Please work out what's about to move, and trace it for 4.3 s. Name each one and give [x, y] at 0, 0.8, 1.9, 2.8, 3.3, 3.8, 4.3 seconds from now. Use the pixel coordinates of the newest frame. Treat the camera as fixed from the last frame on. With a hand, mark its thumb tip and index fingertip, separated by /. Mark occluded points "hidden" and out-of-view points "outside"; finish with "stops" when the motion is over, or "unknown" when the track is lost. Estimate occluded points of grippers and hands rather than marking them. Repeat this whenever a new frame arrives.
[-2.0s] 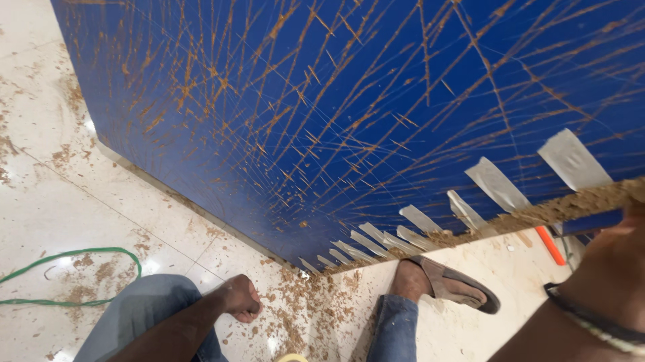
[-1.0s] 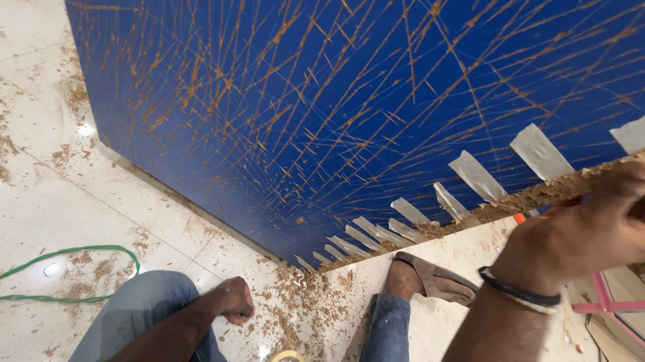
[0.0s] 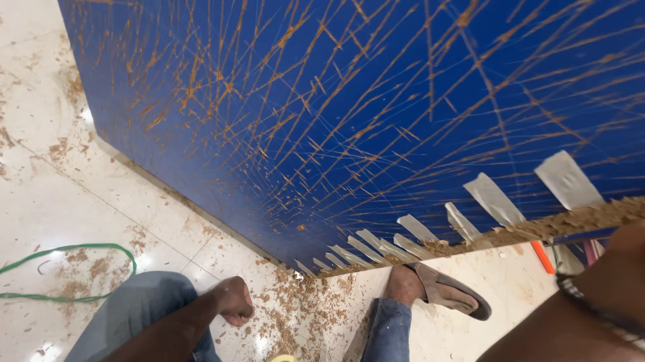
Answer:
small thin scraper blade: hidden [434, 247] [391, 279] [308, 300] [278, 308] [284, 306] hidden
left hand: [251, 314]/[247, 314] [251, 314]/[247, 314] [252, 314]/[248, 314] [260, 306]/[262, 308] [271, 306]/[270, 307] [277, 302]/[278, 304] [263, 293]/[251, 294]
right hand: [640, 206]/outside [433, 253]/[448, 254] [394, 253]/[432, 250] [323, 308]/[326, 300] [272, 313]/[274, 297] [286, 312]/[284, 300] [409, 273]/[408, 271]

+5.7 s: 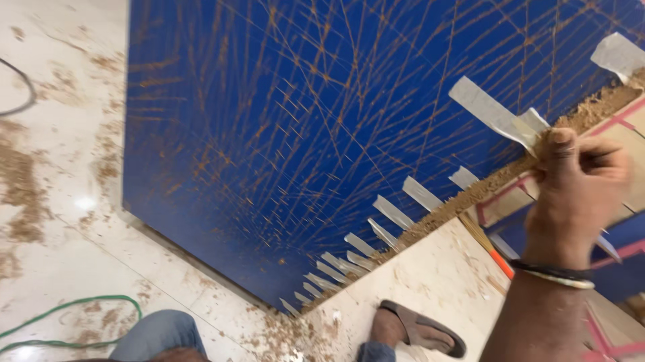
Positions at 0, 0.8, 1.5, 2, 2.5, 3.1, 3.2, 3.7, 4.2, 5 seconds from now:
small thin scraper blade: hidden [534, 168] hidden hidden hidden [279, 359] [283, 359] [301, 360] [293, 349] [300, 355]
right hand: [570, 136]/[571, 153] [557, 161]/[560, 153] [491, 197]/[523, 126] outside/[322, 348] outside/[282, 361] outside/[278, 359] [286, 361]/[284, 358] [306, 358]/[301, 355] [296, 351]/[297, 345] [310, 351]/[303, 350]

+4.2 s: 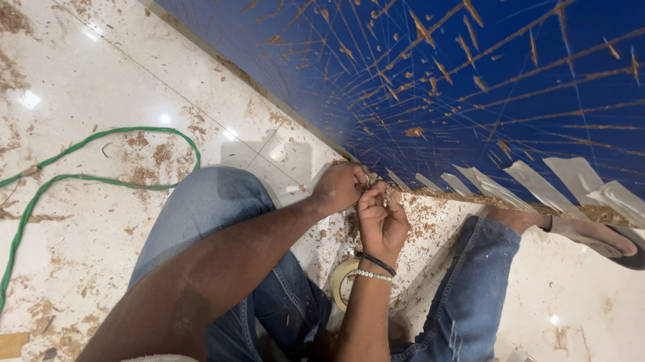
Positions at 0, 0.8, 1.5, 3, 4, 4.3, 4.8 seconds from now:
left hand: [362, 186]/[361, 182] [367, 186]/[365, 182] [365, 181]/[364, 179] [363, 173]/[359, 170] stops
right hand: [390, 198]/[391, 189] [405, 196]/[396, 193] [398, 202]/[404, 190] [399, 200]/[392, 188] [410, 204]/[398, 187] [401, 209]/[397, 196] [407, 202]/[397, 196]

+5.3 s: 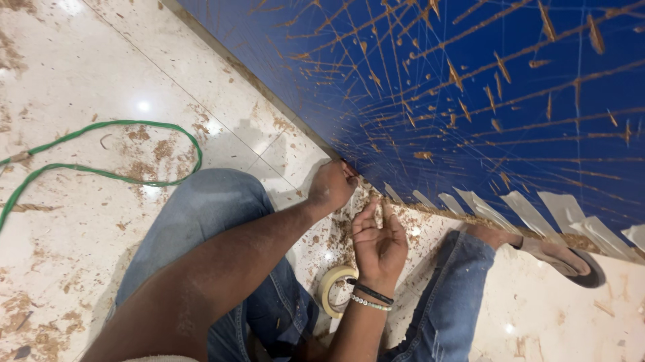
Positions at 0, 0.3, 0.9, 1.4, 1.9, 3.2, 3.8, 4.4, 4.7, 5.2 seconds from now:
small thin scraper blade: [379, 213] [385, 209] [390, 210] hidden hidden hidden hidden hidden [382, 215] [393, 210]
left hand: [356, 180]/[351, 177] [354, 181]/[348, 176] [351, 179]/[348, 177] [352, 178]/[347, 174] [353, 180]/[346, 176] [360, 185]/[354, 182] [358, 184]/[351, 181] [360, 178]/[354, 185] [365, 185]/[352, 188] [368, 186]/[354, 187]
right hand: [395, 217]/[387, 206] [406, 222]/[398, 203] [403, 219]/[404, 202] [399, 217]/[392, 196] [410, 227]/[409, 212] [462, 257]/[436, 225] [455, 257]/[439, 226] [409, 228]/[403, 225] [380, 223]/[384, 219] [399, 217]/[404, 215]

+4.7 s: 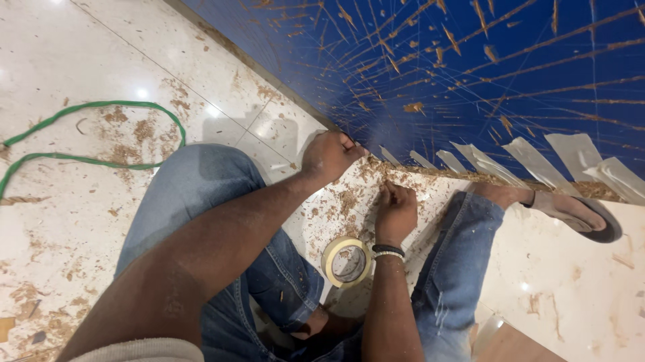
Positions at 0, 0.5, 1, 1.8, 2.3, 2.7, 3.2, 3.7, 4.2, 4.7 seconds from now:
small thin scraper blade: [386, 182] [395, 176] [406, 169] [403, 168] [416, 170] [400, 172] [448, 178] [423, 186] [463, 175] [484, 174]
right hand: [383, 190]/[388, 186] [402, 182]/[408, 180] [408, 168]/[414, 175] [408, 170]/[412, 173] [419, 173]/[423, 177] [402, 174]/[411, 179] [460, 178]/[459, 187] [428, 188]/[425, 183] [465, 177]/[472, 189] [504, 184]/[495, 199]

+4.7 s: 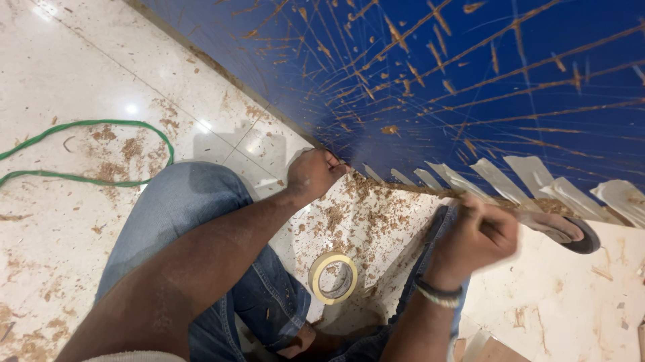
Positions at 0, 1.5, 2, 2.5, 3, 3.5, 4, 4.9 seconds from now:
small thin scraper blade: [463, 191] [503, 205] [453, 187] [562, 223] [462, 191] hidden hidden hidden
left hand: [350, 171]/[336, 175] [353, 171]/[343, 175] [350, 168]/[338, 171] [353, 170]/[339, 175] [349, 172]/[336, 174] [312, 188]/[311, 183] [318, 193]/[314, 175] [336, 176]/[336, 174]
right hand: [481, 200]/[474, 215] [510, 204]/[513, 228] [456, 183]/[464, 205] [566, 213]/[563, 245] [472, 186]/[475, 209] [445, 305]/[430, 288] [414, 304]/[424, 286] [362, 202]/[365, 198]

